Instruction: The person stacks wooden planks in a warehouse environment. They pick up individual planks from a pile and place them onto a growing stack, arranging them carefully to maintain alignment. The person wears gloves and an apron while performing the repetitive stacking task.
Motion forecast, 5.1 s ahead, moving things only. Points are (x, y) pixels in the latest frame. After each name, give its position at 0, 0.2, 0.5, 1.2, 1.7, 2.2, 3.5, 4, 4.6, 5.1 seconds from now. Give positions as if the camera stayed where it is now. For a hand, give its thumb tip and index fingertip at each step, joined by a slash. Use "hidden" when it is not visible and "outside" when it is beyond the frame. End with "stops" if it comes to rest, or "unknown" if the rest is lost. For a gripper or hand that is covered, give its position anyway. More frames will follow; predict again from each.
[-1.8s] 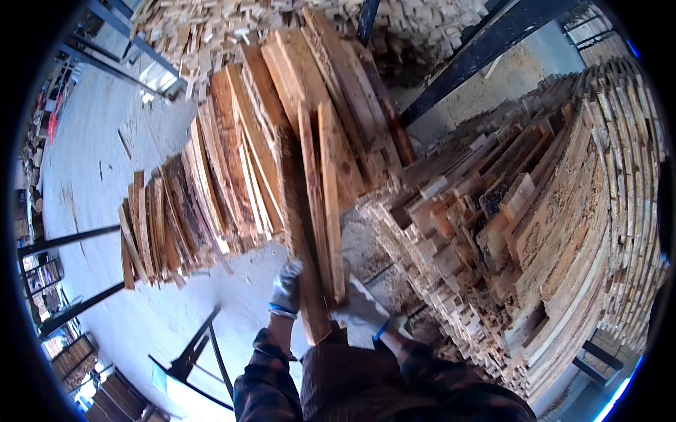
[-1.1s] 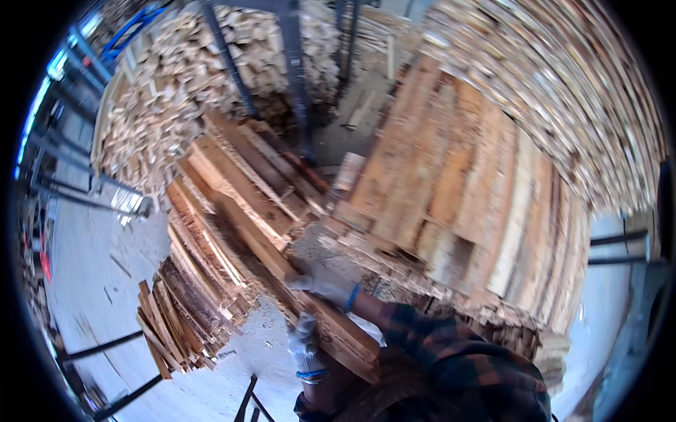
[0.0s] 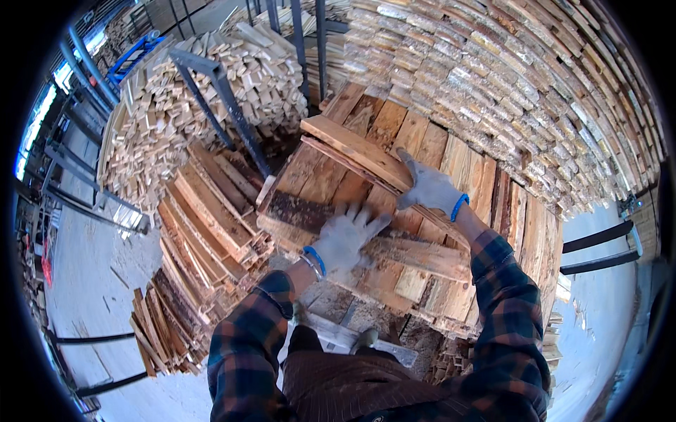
plank with dark bark end: (361, 242) (364, 239) (350, 241) (373, 245) (370, 248) (365, 244) (350, 228) (345, 225) (329, 207) (329, 207)
narrow pinkish plank: (375, 179) (390, 139) (371, 137) (407, 135) stops
smooth tan plank: (387, 168) (408, 132) (396, 134) (509, 219) (517, 209) (525, 209) stops
left hand: (372, 257)/(384, 215) (354, 260)/(374, 216) (338, 263)/(363, 220) (395, 241)/(386, 206) (402, 253)/(398, 216) (397, 246)/(395, 216) (397, 300)/(387, 277) (376, 264)/(387, 221) (244, 286)/(236, 288) (217, 283)/(220, 290)
right hand: (399, 205)/(403, 151) (417, 165)/(417, 121) (406, 155)/(403, 115) (515, 253)/(519, 216) (530, 228)/(524, 207) (485, 272)/(481, 263) (436, 285)/(430, 262) (410, 285)/(410, 251) (284, 292)/(288, 272) (259, 235)/(258, 241)

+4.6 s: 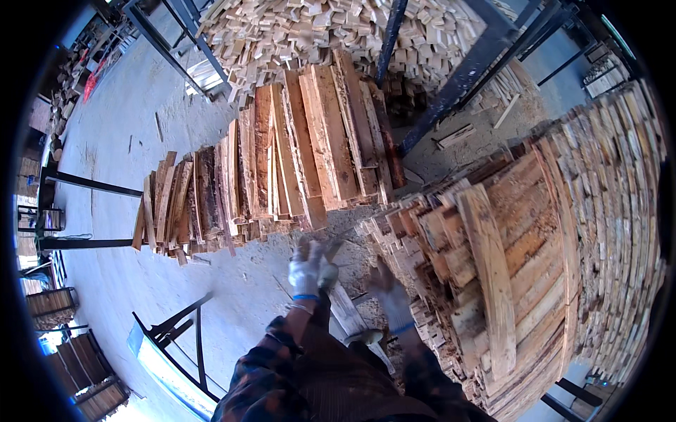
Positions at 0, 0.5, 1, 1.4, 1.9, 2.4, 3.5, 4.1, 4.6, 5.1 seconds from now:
long rough pale plank: hidden (295, 145) (295, 145) (295, 150) (306, 191) (306, 203) (424, 242) (538, 269) (529, 283) (516, 280)
plank with one dark bark face: hidden hidden hidden hidden hidden hidden hidden hidden (532, 292) (542, 326)
wide plank with dark knot: (334, 132) (334, 132) (330, 134) (332, 137) (331, 171) (327, 173) (500, 274) (541, 322) stops
yellowish bark-edged plank: hidden hidden hidden hidden hidden hidden hidden (504, 263) (537, 248) (537, 248)
narrow golden plank: (285, 148) (284, 140) (283, 144) (282, 146) (289, 178) (287, 181) (461, 253) (539, 237) (531, 222) (532, 211)
left hand: (324, 246)/(307, 237) (280, 211)/(274, 217) (292, 219)/(302, 219) (286, 215)/(300, 214) (296, 251)/(310, 252) (282, 234)/(295, 232) (373, 267)/(384, 238) (528, 262)/(515, 209) (520, 235)/(503, 194) (495, 247)/(501, 211)
right hand: (371, 283)/(381, 261) (362, 193)/(352, 195) (346, 200)/(339, 203) (347, 199)/(342, 199) (357, 242)/(359, 238) (354, 213)/(348, 212) (480, 307)/(473, 279) (534, 323)/(550, 321) (551, 265)/(568, 258) (551, 329)/(557, 317)

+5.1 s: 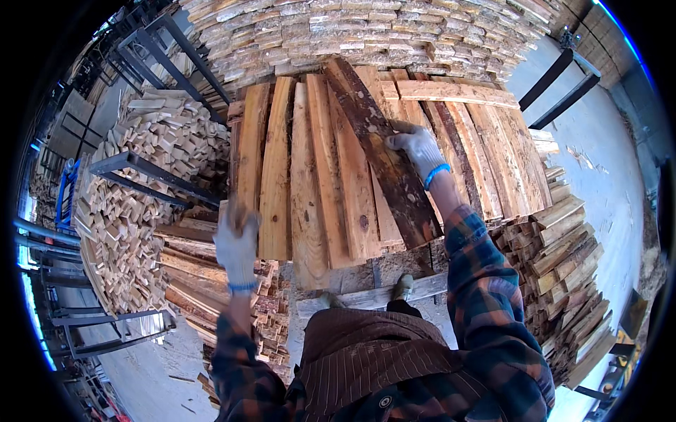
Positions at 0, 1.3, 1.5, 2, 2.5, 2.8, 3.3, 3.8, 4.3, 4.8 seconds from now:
long rough pale plank: (307, 185) (458, 160) (501, 198) (494, 193) stops
plank with one dark bark face: (384, 151) (371, 154) (371, 154) (371, 154) (371, 154) (383, 154) (413, 154) (430, 149) (394, 150) (390, 144)
wide plank with dark knot: (355, 174) (355, 174) (355, 174) (355, 174) (355, 174) (355, 174) (352, 161) (372, 162) (335, 167) (329, 158)
pale speckled plank: (382, 206) (382, 206) (382, 206) (382, 206) (382, 206) (382, 206) (382, 206) (382, 206) (360, 148) (355, 144)
reddish tan plank: (328, 174) (328, 174) (328, 174) (328, 174) (328, 174) (328, 165) (318, 162) (328, 168) (299, 170) (295, 166)
yellowish bark-edged plank: (276, 169) (276, 169) (276, 169) (276, 169) (276, 169) (276, 169) (276, 169) (276, 169) (266, 157) (262, 158)
narrow golden plank: (249, 158) (249, 158) (249, 158) (249, 158) (252, 158) (257, 162) (257, 162) (256, 145) (243, 162) (240, 159)
left hand: (254, 214)/(234, 200) (486, 258)/(463, 232) (436, 236)/(412, 218) (291, 253)/(276, 240) (275, 209)/(254, 197) (330, 168)/(306, 151) (370, 173)/(343, 145) (271, 152)/(250, 146) (238, 166)/(226, 167) (230, 152)/(225, 156)
right hand: (390, 141)/(390, 125) (452, 156)/(451, 115) (507, 209)/(499, 171) (500, 206)/(483, 185) (374, 158)/(391, 114) (363, 148)/(383, 112) (410, 141)/(424, 123) (428, 137)/(432, 126) (397, 141)/(403, 129) (390, 135)/(400, 122)

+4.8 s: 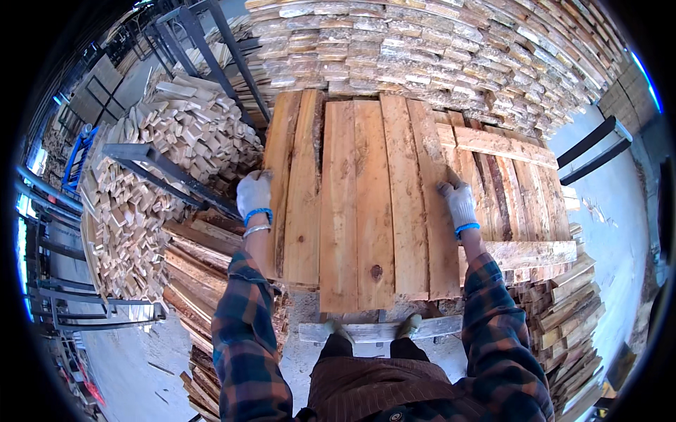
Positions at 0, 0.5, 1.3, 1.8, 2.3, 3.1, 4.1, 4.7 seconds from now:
plank with one dark bark face: (436, 195) (429, 197) (416, 213) (408, 223) hidden hidden hidden hidden
wide plank with dark knot: (373, 200) (360, 212) (360, 212) (360, 212) hidden hidden hidden hidden
pale speckled plank: (406, 193) (393, 204) (393, 204) (393, 204) hidden hidden hidden hidden
reddish tan plank: (339, 205) (328, 220) (328, 220) (328, 220) hidden hidden hidden hidden
yellowish bark-edged plank: (304, 190) (295, 210) (295, 210) (295, 210) hidden hidden hidden hidden
narrow golden plank: (276, 181) (268, 190) (262, 219) (262, 219) hidden hidden hidden hidden
bunch of pale and reddish planks: hidden hidden (203, 331) (203, 331) (203, 331) (206, 337) (241, 336) (242, 337)
left hand: (265, 172)/(258, 174) (257, 181)/(243, 180) (308, 268)/(280, 286) (271, 344)/(258, 349) (239, 359)/(242, 362) (246, 350)/(243, 353) (276, 349)/(281, 340) (275, 352)/(280, 353)
right hand: (438, 186)/(448, 172) (434, 185)/(443, 172) (404, 297)/(392, 260) (351, 346)/(336, 324) (266, 332)/(267, 331) (242, 337)/(248, 334) (277, 321)/(280, 312) (281, 326)/(284, 324)

